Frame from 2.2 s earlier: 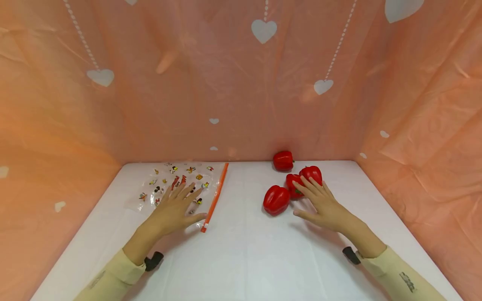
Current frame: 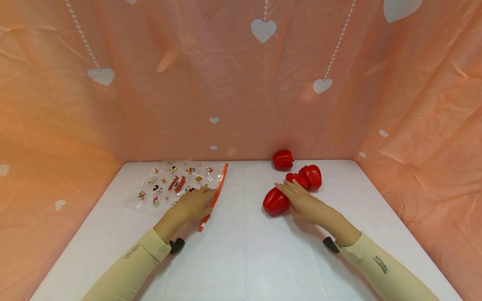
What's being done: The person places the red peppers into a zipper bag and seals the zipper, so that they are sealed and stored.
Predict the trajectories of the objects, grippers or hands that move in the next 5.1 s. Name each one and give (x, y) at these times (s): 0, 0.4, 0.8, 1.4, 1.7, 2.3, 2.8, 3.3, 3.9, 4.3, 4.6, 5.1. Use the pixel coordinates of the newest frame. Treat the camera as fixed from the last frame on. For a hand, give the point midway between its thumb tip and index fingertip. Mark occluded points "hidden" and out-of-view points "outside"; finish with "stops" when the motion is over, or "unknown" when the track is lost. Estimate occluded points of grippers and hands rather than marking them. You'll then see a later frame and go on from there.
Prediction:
clear cartoon-printed zipper bag: (178, 188) (177, 189) (177, 188) (179, 189) (182, 188) (188, 189) stops
red bell pepper: (276, 201) (276, 203) (273, 205) (269, 212) (265, 212) (253, 200) (243, 192) (237, 190) (235, 192) (234, 194) (231, 195) (226, 195)
left hand: (211, 200) (208, 203) (204, 206) (206, 201) (210, 202) (214, 199) (214, 199) (215, 199) (214, 196) (213, 191) (212, 188) (211, 186)
right hand: (281, 199) (282, 200) (278, 206) (275, 211) (271, 212) (261, 201) (250, 194) (243, 192) (242, 192) (240, 194) (237, 194) (232, 194)

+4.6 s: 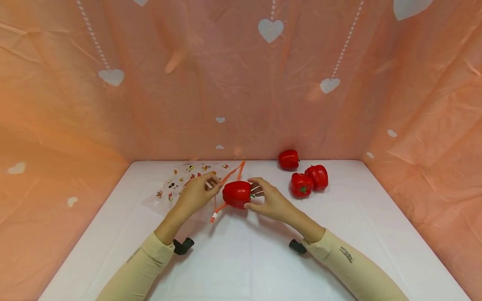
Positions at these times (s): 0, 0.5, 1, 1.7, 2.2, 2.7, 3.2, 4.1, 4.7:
red bell pepper: (237, 194) (232, 194) (229, 194) (225, 193) (218, 186) stops
right hand: (243, 194) (238, 194) (233, 193) (227, 192) (229, 192) (242, 193) (258, 190) (287, 186) (299, 182)

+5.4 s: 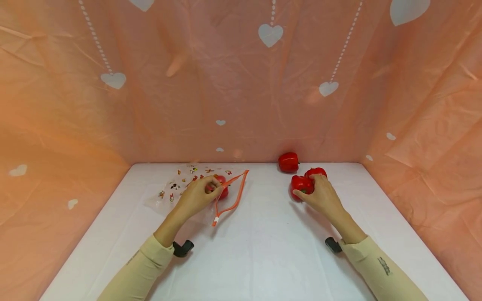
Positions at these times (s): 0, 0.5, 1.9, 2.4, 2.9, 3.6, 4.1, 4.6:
red bell pepper: (301, 188) (298, 187) (283, 186) (271, 188) (260, 189) (246, 193) (241, 193) (238, 192)
right hand: (300, 185) (297, 184) (286, 186) (275, 188) (265, 189) (251, 193) (245, 194) (244, 191)

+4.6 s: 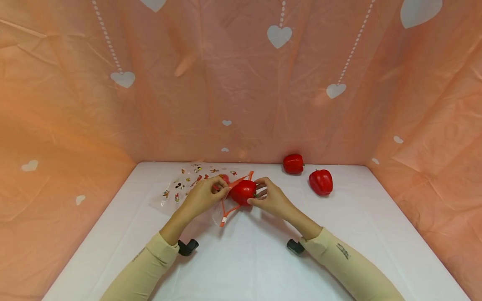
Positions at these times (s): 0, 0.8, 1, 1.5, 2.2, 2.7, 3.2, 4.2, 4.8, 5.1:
red bell pepper: (243, 192) (238, 195) (236, 196) (234, 197) (228, 200) (221, 201) stops
right hand: (248, 192) (245, 192) (244, 194) (240, 198) (232, 203) (227, 206) (229, 205) (265, 191) (293, 184) (304, 178)

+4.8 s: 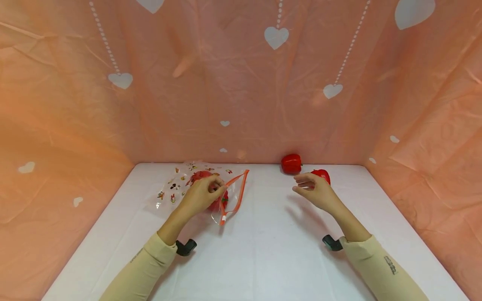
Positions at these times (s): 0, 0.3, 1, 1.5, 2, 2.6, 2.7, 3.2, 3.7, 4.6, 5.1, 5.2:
red bell pepper: (319, 180) (319, 180) (319, 180) (319, 180) (319, 182) (319, 182) (319, 182) (317, 182) (309, 181) (289, 184) (275, 189) (272, 190)
right hand: (291, 184) (302, 178) (316, 174) (320, 178) (321, 181) (321, 182) (321, 182) (320, 182) (313, 181) (293, 183) (280, 189) (277, 191)

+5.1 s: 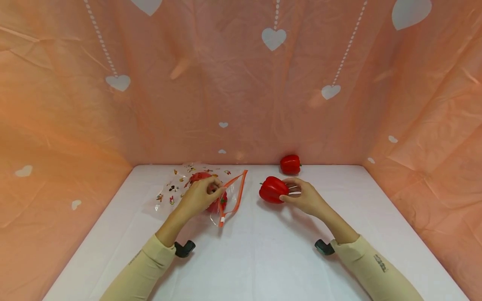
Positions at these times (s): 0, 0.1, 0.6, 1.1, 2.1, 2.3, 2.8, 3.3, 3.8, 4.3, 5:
red bell pepper: (274, 190) (271, 192) (257, 196) (244, 200) (235, 204) (234, 204) (230, 203) (228, 202) (223, 202) (218, 203) (214, 202)
right hand: (279, 190) (276, 192) (262, 196) (249, 200) (240, 204) (240, 205) (236, 204) (232, 204) (229, 203) (225, 202) (222, 204)

